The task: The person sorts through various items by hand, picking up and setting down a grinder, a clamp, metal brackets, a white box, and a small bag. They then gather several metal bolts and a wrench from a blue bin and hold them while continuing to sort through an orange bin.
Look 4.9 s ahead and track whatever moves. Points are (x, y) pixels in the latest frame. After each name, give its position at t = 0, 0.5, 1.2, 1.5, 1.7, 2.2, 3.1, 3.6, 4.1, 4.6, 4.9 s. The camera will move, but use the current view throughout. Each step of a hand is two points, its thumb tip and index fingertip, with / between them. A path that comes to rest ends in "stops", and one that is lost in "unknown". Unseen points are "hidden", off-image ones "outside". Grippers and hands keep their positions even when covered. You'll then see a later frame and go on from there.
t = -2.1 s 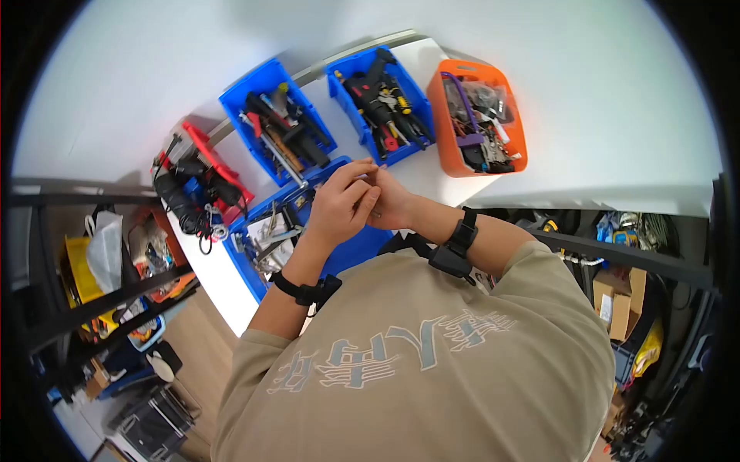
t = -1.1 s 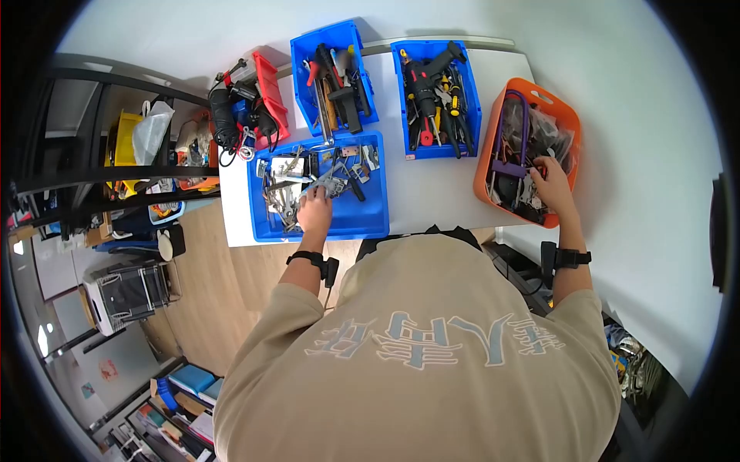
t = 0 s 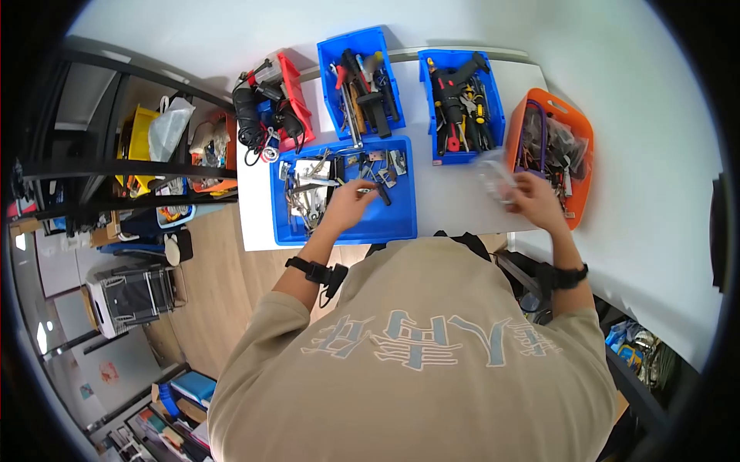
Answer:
clear bag of white cable: (496, 177) (568, 169) (563, 174) stops
white marker-like tube: hidden hidden (346, 157) (354, 157) (352, 148) (362, 62) (348, 66) stops
short brass rod: hidden hidden (369, 167) (384, 171) (389, 160) (472, 172) (555, 170) hidden hidden hidden hidden
left hand: (375, 193)/(375, 187) (310, 190)/(313, 176) (341, 167)/(352, 160) (341, 169)/(361, 159) (341, 157)/(355, 149) (362, 63)/(357, 66) (324, 213)/(317, 205) (330, 213)/(295, 205) (326, 216)/(306, 200) (316, 218)/(310, 213) (289, 198)/(296, 198)
right hand: (512, 190)/(511, 182) (560, 195)/(563, 186) (483, 168)/(478, 154) (395, 184)/(391, 177) (400, 166)/(397, 171) (480, 183)/(471, 182) (558, 178)/(561, 179) (523, 169)/(527, 169) (453, 167)/(458, 163) (368, 186)/(370, 180) (339, 194)/(342, 183)

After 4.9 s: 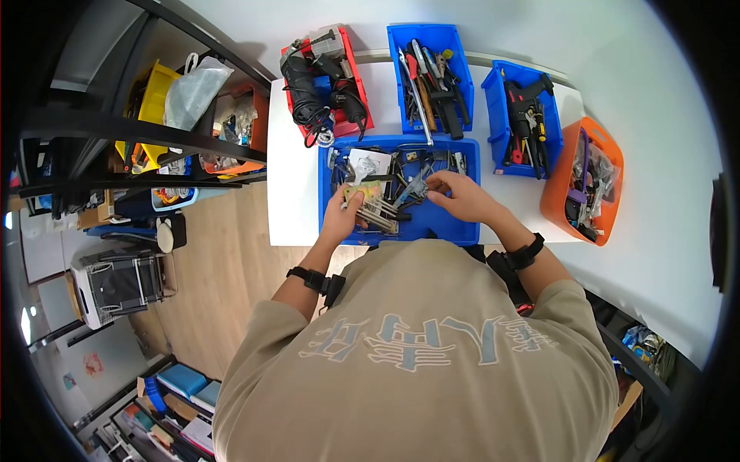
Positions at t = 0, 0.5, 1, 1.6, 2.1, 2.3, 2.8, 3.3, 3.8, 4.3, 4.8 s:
large brass hinge plate: (365, 192) (394, 167) (417, 163) (502, 158) (561, 230) (568, 238) (566, 221) (567, 232) (572, 230) hidden hidden
bunch of long metal bolts: (378, 215) (409, 197) (422, 198) (420, 124) (441, 48) stops
small silver wrench: hidden (387, 146) (401, 156) (389, 96) (425, 28) (414, 36) (418, 35) (426, 58) hidden hidden hidden
long steel bolt: hidden hidden hidden hidden hidden hidden hidden hidden (498, 98) (561, 180) (599, 218)
left hand: (359, 191)/(363, 193) (389, 167)/(394, 171) (409, 181)/(404, 177) (400, 103)/(399, 114) (432, 30)/(429, 38) (418, 39)/(420, 45) (416, 37)/(416, 47) (429, 79)/(425, 73) (493, 99)/(494, 103) (560, 179)/(558, 181) (599, 218)/(595, 216)
right hand: (431, 196)/(430, 183) (413, 179)/(408, 170) (438, 163)/(428, 163) (520, 158)/(513, 156) (575, 230)/(572, 227) (583, 239)/(580, 236) (582, 220)/(580, 220) (582, 233)/(580, 227) (591, 233)/(589, 226) (584, 209)/(583, 203) (604, 217)/(598, 213)

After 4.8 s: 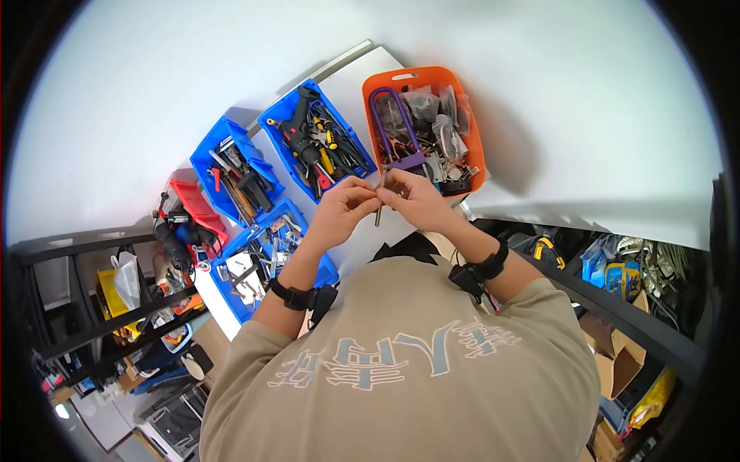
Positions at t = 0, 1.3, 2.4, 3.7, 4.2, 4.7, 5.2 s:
white-labelled hard drive box: (245, 276) (239, 280) (258, 270) (437, 98) stops
dark flat metal strip: hidden (233, 284) (247, 302) (251, 279) (361, 210) (450, 163) (440, 170)
left hand: (377, 201)/(379, 199) (252, 303)/(236, 301) (257, 305)/(242, 295) (248, 285)/(243, 285) (334, 208)/(335, 205) (308, 256)/(302, 254) (289, 272)/(268, 261)
right hand: (382, 195)/(381, 192) (246, 280)/(235, 274) (245, 259)/(247, 241) (444, 138)/(453, 116) (397, 191)/(389, 166) (453, 162)/(454, 154) (436, 181)/(440, 172)

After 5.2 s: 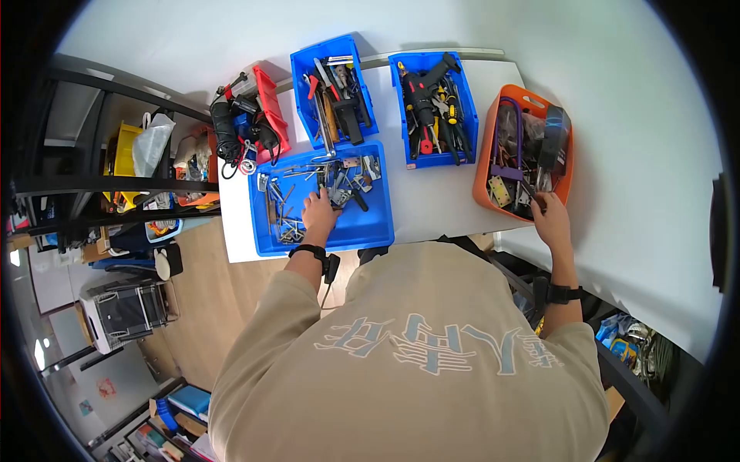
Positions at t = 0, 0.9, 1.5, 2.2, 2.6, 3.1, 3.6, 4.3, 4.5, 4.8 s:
gray utility knife: (335, 185) (324, 181) (348, 146) (433, 94) (415, 96) (350, 93) stops
thin brass pin: hidden hidden (406, 161) (523, 178) (541, 201) (534, 197) hidden hidden hidden hidden
black-handled screwdriver: (360, 200) (360, 200) (360, 200) (360, 200) (360, 200) (360, 200) (360, 200) (359, 199) (351, 153) hidden
left hand: (339, 213)/(324, 193) (322, 199)/(320, 198) (349, 168)/(353, 167) (435, 105)/(433, 109) (420, 109)/(421, 117) (347, 89)/(337, 88) (353, 212)/(337, 213) (360, 205)/(353, 209) (347, 161)/(347, 170) (335, 135)/(329, 138)
right hand: (535, 202)/(538, 197) (471, 193)/(473, 185) (410, 175)/(404, 183) (523, 193)/(512, 196) (541, 216)/(530, 216) (536, 211)/(526, 212) (530, 206)/(533, 198) (509, 206)/(511, 198) (509, 210)/(512, 203) (511, 211)/(514, 206)

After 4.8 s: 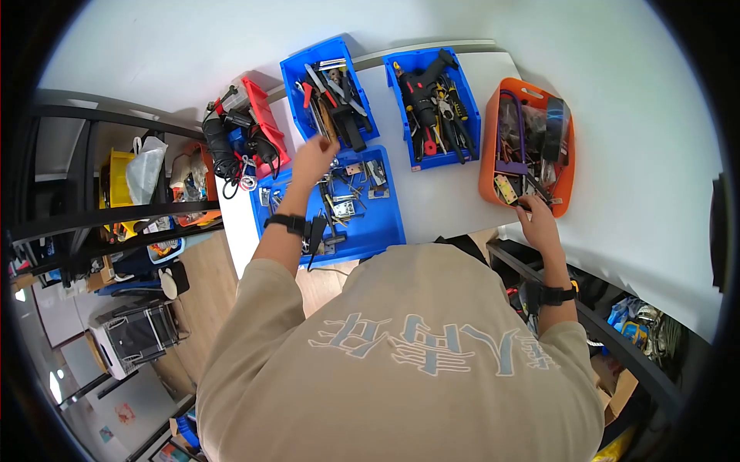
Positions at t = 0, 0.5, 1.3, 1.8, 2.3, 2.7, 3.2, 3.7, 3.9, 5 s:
square steel bracket: (343, 208) (348, 202) (420, 209) (539, 189) (534, 194) stops
small steel latch plate: hidden hidden hidden hidden (365, 197) (451, 203) hidden hidden hidden hidden
silver metal hinge bracket: (376, 172) (376, 172) (376, 172) (376, 172) (376, 172) (376, 172) (373, 170) (365, 177) (372, 188) (447, 175)
left hand: (337, 144)/(331, 148) (349, 214)/(345, 205) (408, 208)/(416, 207) (378, 209)/(376, 197) (368, 198)/(367, 193) (433, 205)/(436, 198) (380, 178)/(370, 184) (366, 184)/(363, 191) (370, 190)/(376, 194) (445, 179)/(442, 184)
right hand: (520, 209)/(522, 202) (511, 203)/(514, 196) (481, 223)/(477, 191) (544, 200)/(545, 190) (536, 203)/(539, 194) (463, 215)/(458, 197) (551, 201)/(554, 195) (550, 205)/(553, 196) (526, 191)/(528, 180) (471, 216)/(470, 211)

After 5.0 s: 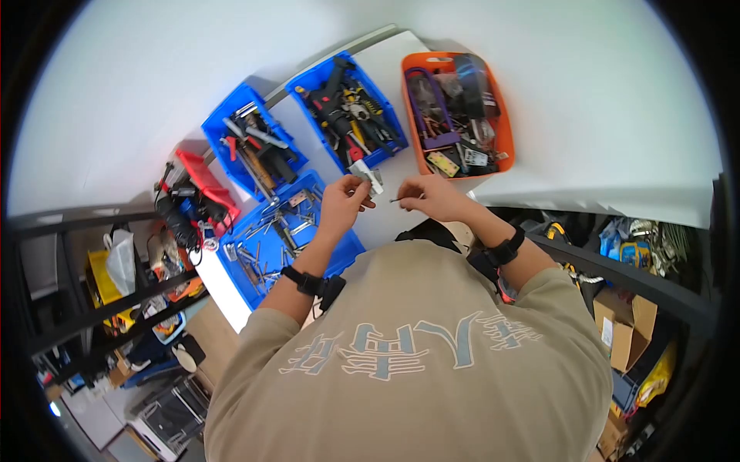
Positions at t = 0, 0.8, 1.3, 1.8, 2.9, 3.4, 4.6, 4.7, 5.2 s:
silver metal hinge bracket: (368, 177) (506, 190) hidden hidden hidden hidden hidden hidden hidden
white rounded square plate: hidden hidden hidden hidden (235, 263) (337, 218) hidden hidden hidden
small bronze metal piece: hidden hidden hidden hidden (259, 247) (342, 222) hidden hidden hidden
small brass plate: hidden hidden hidden (296, 281) (296, 281) (296, 281) (273, 275) (268, 274) (318, 237)
left hand: (367, 180)/(368, 185) (421, 155)/(415, 154) (297, 266)/(294, 267) (234, 262)/(231, 254) (222, 267)/(225, 262) (284, 281)/(280, 268) (276, 281)/(270, 272) (271, 278)/(263, 270) (310, 253)/(309, 242)
right hand: (404, 206)/(403, 201) (506, 193)/(504, 190) (461, 145)/(462, 136) (305, 213)/(292, 204) (260, 241)/(262, 235) (336, 221)/(341, 215) (440, 163)/(443, 159) (432, 162)/(435, 158) (331, 242)/(327, 233)

